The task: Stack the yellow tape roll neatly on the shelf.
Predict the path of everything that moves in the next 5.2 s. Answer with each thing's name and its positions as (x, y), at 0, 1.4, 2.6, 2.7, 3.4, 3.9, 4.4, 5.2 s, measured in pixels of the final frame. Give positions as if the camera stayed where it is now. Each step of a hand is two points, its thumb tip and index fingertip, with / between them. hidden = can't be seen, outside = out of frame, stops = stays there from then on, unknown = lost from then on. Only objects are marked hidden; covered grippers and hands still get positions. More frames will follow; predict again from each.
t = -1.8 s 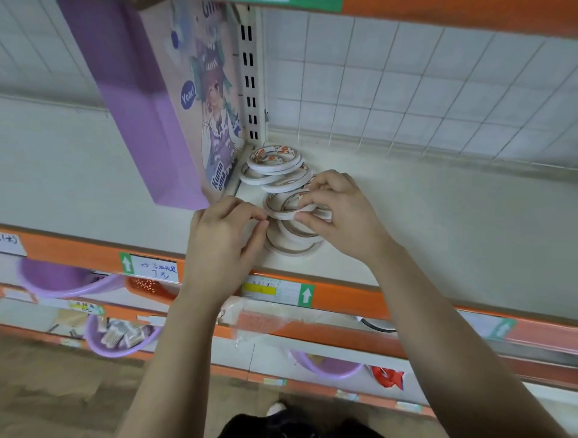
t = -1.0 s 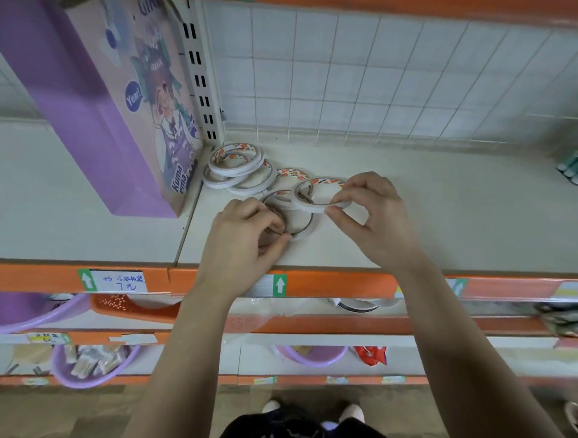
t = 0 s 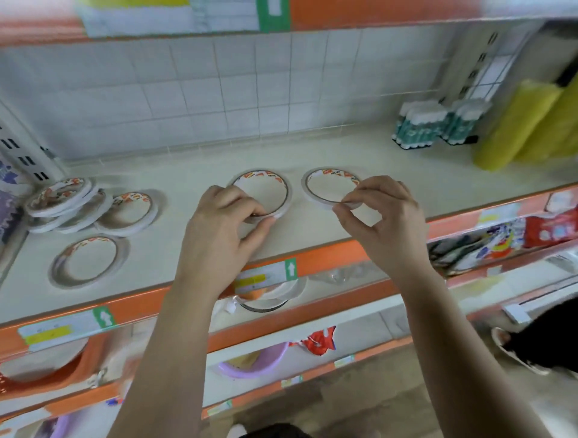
white tape roll: (331, 187) (517, 125) (425, 153) (411, 161) (394, 175) (392, 177) (394, 176) (397, 175)
white tape roll: (259, 194) (432, 145) (397, 178) (398, 180) stops
left hand: (266, 215)/(257, 217) (450, 156)/(444, 156) (411, 185)/(399, 181) (391, 182)/(385, 181) (367, 188)/(362, 193) (360, 193)/(357, 196) stops
right hand: (342, 203)/(346, 204) (539, 135)/(536, 136) (445, 158)/(440, 159) (431, 165)/(427, 165) (412, 190)/(410, 184) stops

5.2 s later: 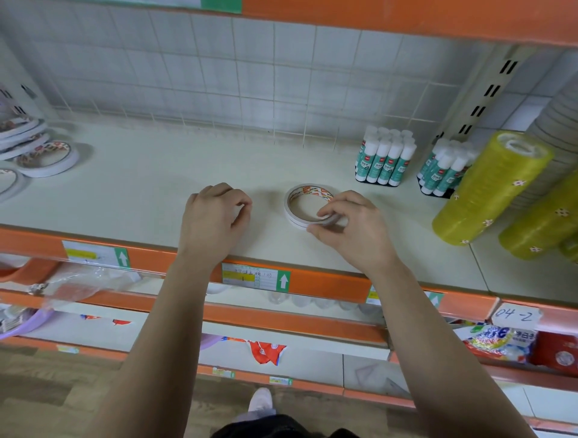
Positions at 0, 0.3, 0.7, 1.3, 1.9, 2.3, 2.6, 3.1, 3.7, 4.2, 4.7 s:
white tape roll: (7, 184) (7, 184) (7, 184) (12, 190) (9, 189) (5, 187) (14, 183) (121, 168) (217, 184) (232, 195) (247, 194)
white tape roll: (47, 157) (47, 157) (47, 157) (50, 157) (44, 156) (47, 154) (69, 148) (185, 162) (308, 198) stops
left hand: (242, 205)/(246, 209) (193, 192)/(197, 193) (26, 185)/(39, 187) outside outside outside outside (103, 185)/(109, 184) (212, 204)/(213, 201) (231, 213)/(232, 213) (248, 212)/(248, 211)
right hand: (309, 226)/(319, 218) (272, 189)/(271, 186) (93, 168)/(94, 167) (41, 172)/(50, 168) (43, 168)/(46, 166) (46, 171)/(55, 168) (69, 167)/(76, 164) (181, 183)/(189, 179) (311, 219)/(313, 215) (310, 225)/(315, 217) (311, 225)/(317, 213)

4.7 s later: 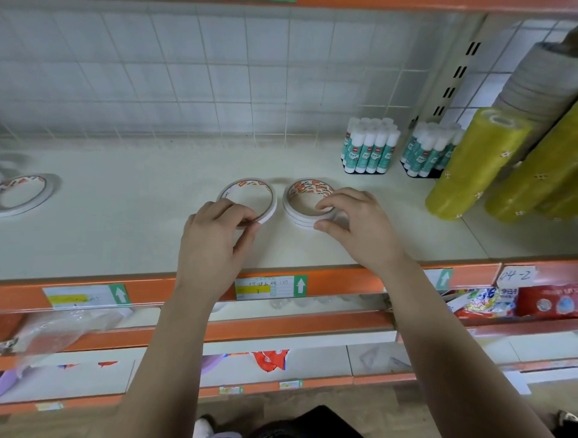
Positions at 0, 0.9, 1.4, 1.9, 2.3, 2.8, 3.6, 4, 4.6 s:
white tape roll: (247, 202) (323, 197) (316, 197) (314, 198) stops
white tape roll: (311, 200) (319, 209) (319, 209) (319, 209) (319, 209) hidden hidden hidden hidden
white tape roll: (22, 194) (22, 194) (22, 194) (22, 194) (22, 194) (22, 194) (30, 194) (35, 194) (49, 184)
left hand: (252, 222)/(250, 220) (324, 223)/(319, 215) (311, 230)/(311, 216) (309, 231)/(310, 213) (314, 232)/(310, 214) (194, 199)/(195, 203) outside outside outside
right hand: (315, 224)/(318, 211) (373, 216)/(369, 215) (373, 215)/(369, 215) (373, 215)/(368, 215) (371, 214)/(365, 211) (267, 174)/(261, 170) (2, 211)/(12, 208) (16, 211)/(20, 210) (30, 202)/(36, 200)

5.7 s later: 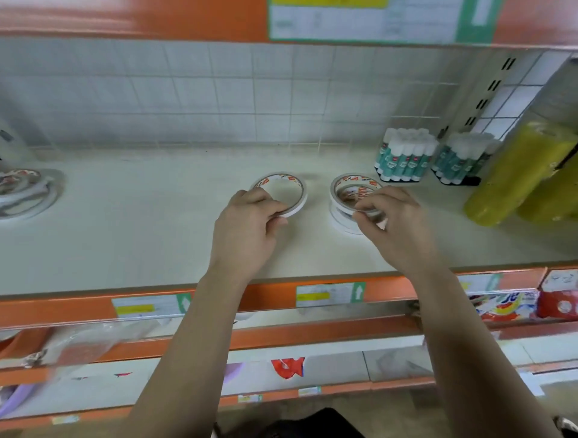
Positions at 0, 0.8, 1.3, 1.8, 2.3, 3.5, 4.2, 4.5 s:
white tape roll: (357, 193) (359, 200) (358, 199) (365, 208) (365, 208) (365, 208) (365, 208) hidden
white tape roll: (279, 195) (304, 201) (313, 196) (376, 194) (374, 198) stops
left hand: (280, 218)/(284, 210) (303, 225)/(306, 213) (309, 219)/(314, 209) (368, 218)/(372, 207) (366, 218)/(366, 208) (362, 223)/(359, 214) (327, 202)/(322, 198) (224, 208)/(225, 212)
right hand: (361, 213)/(360, 210) (363, 224)/(364, 217) (363, 222)/(363, 213) (413, 214)/(409, 207) (414, 215)/(408, 211) (412, 218)/(407, 215) (408, 191)/(402, 180) (316, 172)/(310, 165)

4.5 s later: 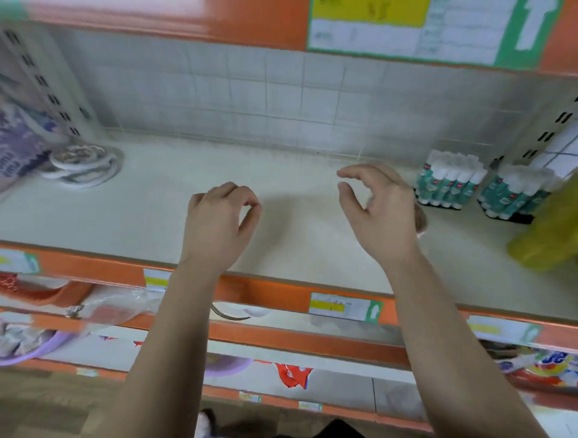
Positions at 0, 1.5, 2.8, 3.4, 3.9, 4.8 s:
white tape roll: (79, 156) (91, 148) (318, 179) (404, 209) (401, 210) (407, 219)
white tape roll: (63, 170) (7, 149) (230, 182) (316, 206) (319, 208) (383, 198)
left hand: (253, 204)/(254, 208) (47, 173)/(53, 170) (237, 203)/(242, 201) (309, 225)/(309, 221) (312, 226)/(312, 222) (369, 217)/(370, 209)
right hand: (347, 183)/(342, 175) (100, 165)/(103, 165) (323, 201)/(327, 197) (408, 228)/(407, 223) (399, 233)/(401, 223) (439, 231)/(436, 217)

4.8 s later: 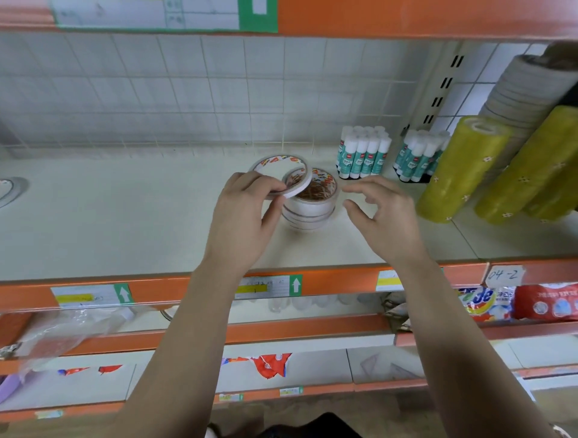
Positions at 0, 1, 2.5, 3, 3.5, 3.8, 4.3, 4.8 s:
white tape roll: (281, 176) (316, 184) (306, 186) stops
white tape roll: (6, 191) (6, 191) (6, 191) (6, 191) (6, 191) outside (28, 186) (224, 175)
left hand: (276, 196)/(278, 189) (307, 206)/(311, 192) (282, 189)/(281, 190) (97, 214)/(108, 222) outside outside outside (178, 242)/(185, 242)
right hand: (349, 201)/(345, 188) (366, 215)/(361, 211) (360, 190)/(356, 179) (179, 166)/(173, 159) outside outside (9, 198)/(28, 198) (221, 188)/(226, 186)

